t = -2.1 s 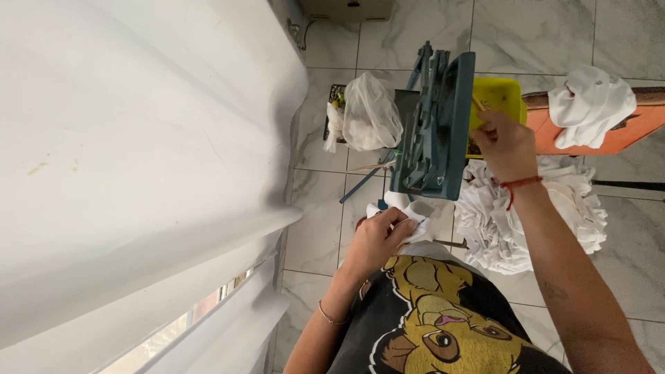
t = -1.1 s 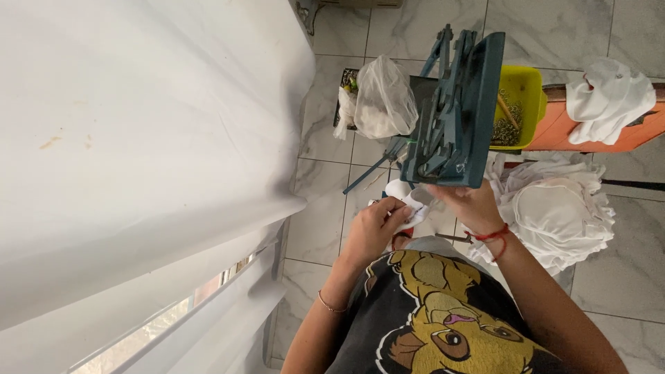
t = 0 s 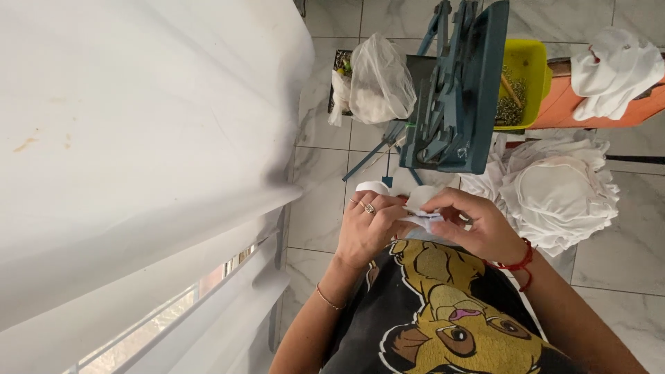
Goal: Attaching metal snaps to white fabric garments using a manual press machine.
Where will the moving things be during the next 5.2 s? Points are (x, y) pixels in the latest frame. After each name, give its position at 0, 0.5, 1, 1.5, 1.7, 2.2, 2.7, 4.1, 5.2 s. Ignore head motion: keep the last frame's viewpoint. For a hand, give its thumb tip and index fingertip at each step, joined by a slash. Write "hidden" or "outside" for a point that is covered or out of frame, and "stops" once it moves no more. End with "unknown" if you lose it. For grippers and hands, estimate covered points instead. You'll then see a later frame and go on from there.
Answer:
white garment with orange print: (416, 208) (404, 202) (409, 194) (402, 164) (401, 167) (408, 180) (409, 190) (445, 200) (436, 210)
left hand: (412, 218)/(407, 210) (413, 221)/(403, 216) (406, 192)/(399, 190) (403, 165)/(398, 170) (403, 165)/(397, 171) (401, 165)/(401, 167) (416, 204)/(404, 179) (455, 216)/(447, 202) (430, 231)/(443, 210)
right hand: (429, 224)/(423, 207) (418, 212)/(408, 210) (421, 187)/(419, 183) (413, 152)/(419, 149) (413, 154)/(417, 155) (413, 156)/(420, 164) (422, 188)/(419, 186) (455, 202)/(452, 200) (485, 194)/(495, 173)

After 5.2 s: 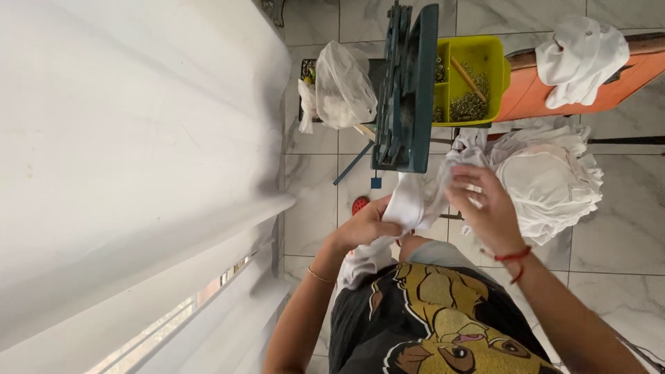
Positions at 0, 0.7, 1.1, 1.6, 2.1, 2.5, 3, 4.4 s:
white garment with orange print: (405, 210) (393, 224) (380, 234) (385, 208) (369, 199) (374, 191) (389, 190) (375, 191)
left hand: (401, 232)/(412, 210) (402, 221)/(396, 208) (387, 238)/(371, 230) (390, 224)/(380, 206) (393, 216)/(385, 209) (386, 213)/(369, 205) (401, 207)/(401, 190) (385, 207)/(383, 191)
right hand: (446, 191)/(456, 170) (415, 217)/(406, 192) (398, 222)/(397, 219) (402, 210)/(396, 211) (399, 208)/(398, 202) (481, 183)/(484, 184) (425, 107)/(429, 105) (411, 148)/(399, 139)

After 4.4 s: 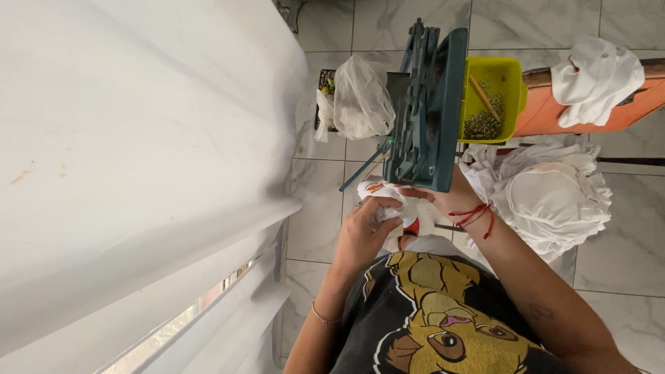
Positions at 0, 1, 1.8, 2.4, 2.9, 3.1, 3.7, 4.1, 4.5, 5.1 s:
white garment with orange print: (393, 204) (393, 204) (389, 209) (383, 208) (380, 213) (378, 210) (390, 221) (391, 201) (393, 190) (393, 188)
left hand: (401, 221)/(400, 204) (403, 226)/(402, 209) (402, 229)/(399, 214) (397, 227)/(392, 208) (393, 228)/(390, 210) (394, 233)/(388, 212) (392, 231)/(380, 217) (387, 191)/(387, 186) (385, 175)/(384, 178) (387, 179)/(382, 178)
right hand: (427, 162)/(415, 153) (470, 118)/(476, 110) (466, 116)/(476, 108) (415, 158)/(416, 152) (400, 173)/(395, 171) (407, 195)/(399, 195) (401, 211)/(402, 215) (393, 183)/(400, 169) (401, 171)/(408, 163) (390, 170)/(398, 158)

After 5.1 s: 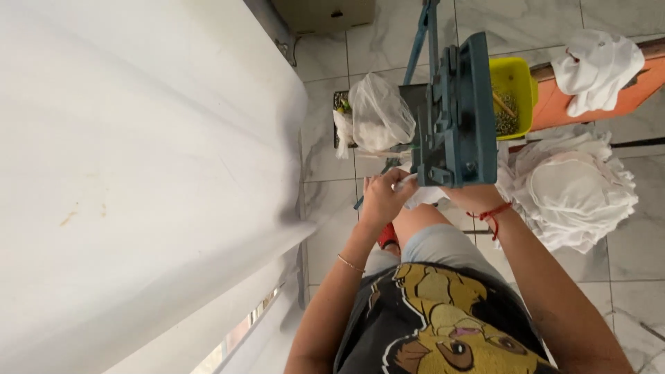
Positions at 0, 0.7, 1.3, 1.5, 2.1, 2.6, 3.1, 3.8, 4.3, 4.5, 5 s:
white garment with orange print: (422, 191) (427, 214) (421, 214) (428, 205) (415, 200) (416, 205) (415, 197) (406, 201) (401, 203) (400, 206) (398, 234)
left hand: (414, 183)/(408, 184) (437, 211)/(430, 216) (432, 208)/(428, 208) (432, 215)/(429, 213) (431, 211)/(427, 212) (430, 213)/(427, 214) (431, 209)/(427, 211) (425, 214)/(422, 215) (421, 217)/(418, 216) (410, 218)/(412, 218) (375, 237)/(381, 240)
right hand: (418, 173)/(423, 161) (456, 158)/(463, 151) (462, 113)/(468, 127) (466, 115)/(475, 131) (438, 180)/(430, 178) (436, 181)/(431, 165) (487, 110)/(486, 106) (476, 132)/(476, 144) (423, 180)/(428, 164) (436, 184)/(438, 172) (432, 241)/(429, 230)

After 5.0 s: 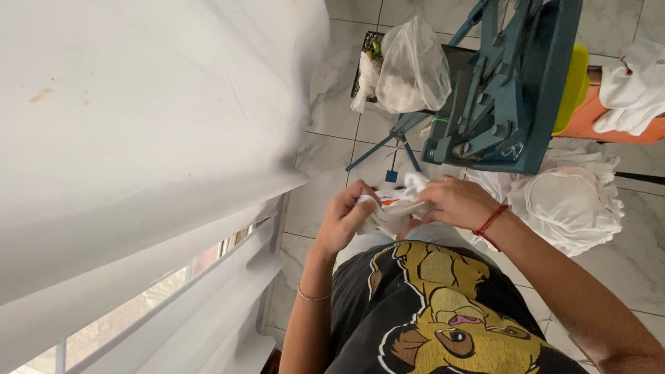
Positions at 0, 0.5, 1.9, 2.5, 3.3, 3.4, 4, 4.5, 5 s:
white garment with orange print: (395, 206) (404, 193) (426, 202) (434, 172) (427, 161) (428, 166) (433, 175) (452, 228) (457, 222)
left hand: (373, 203)/(378, 208) (424, 216)/(414, 199) (432, 206)/(434, 201) (429, 154)/(425, 154) (428, 155)/(421, 153) (430, 156)/(423, 155) (387, 179)/(395, 156) (447, 221)/(416, 203) (452, 225)/(439, 218)
right hand: (424, 221)/(424, 209) (421, 207)/(422, 199) (438, 224)/(446, 211) (447, 151)/(452, 151) (445, 156)/(448, 157) (447, 156)/(450, 157) (462, 177)/(466, 169) (481, 214)/(463, 212) (478, 224)/(470, 211)

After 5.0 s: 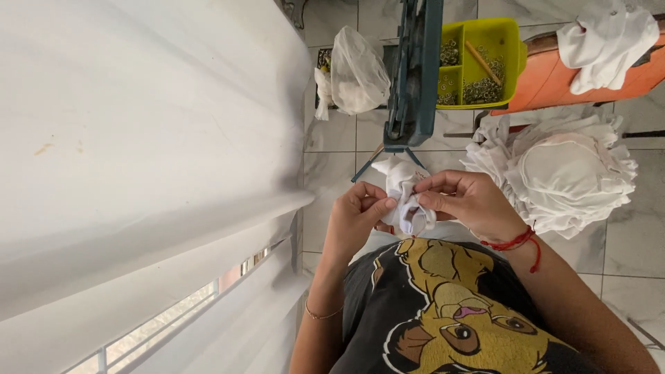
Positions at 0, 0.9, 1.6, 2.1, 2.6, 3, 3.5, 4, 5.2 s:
white garment with orange print: (405, 199) (388, 191) (386, 178) (367, 175) (373, 186) (364, 179) (366, 178) (371, 182) (363, 184)
left hand: (397, 202)/(389, 199) (384, 186)/(383, 184) (378, 187)/(374, 189) (361, 190)/(359, 189) (351, 188)/(351, 187) (349, 189)/(351, 187) (350, 185)/(352, 183) (353, 188)/(353, 186) (349, 189)/(349, 188)
right hand: (424, 198)/(419, 188) (399, 182)/(403, 176) (422, 165)/(422, 166) (430, 85)/(439, 83) (430, 82)/(445, 96) (421, 123)/(441, 137) (407, 144)/(406, 131) (468, 77)/(474, 77) (480, 76)/(475, 78)

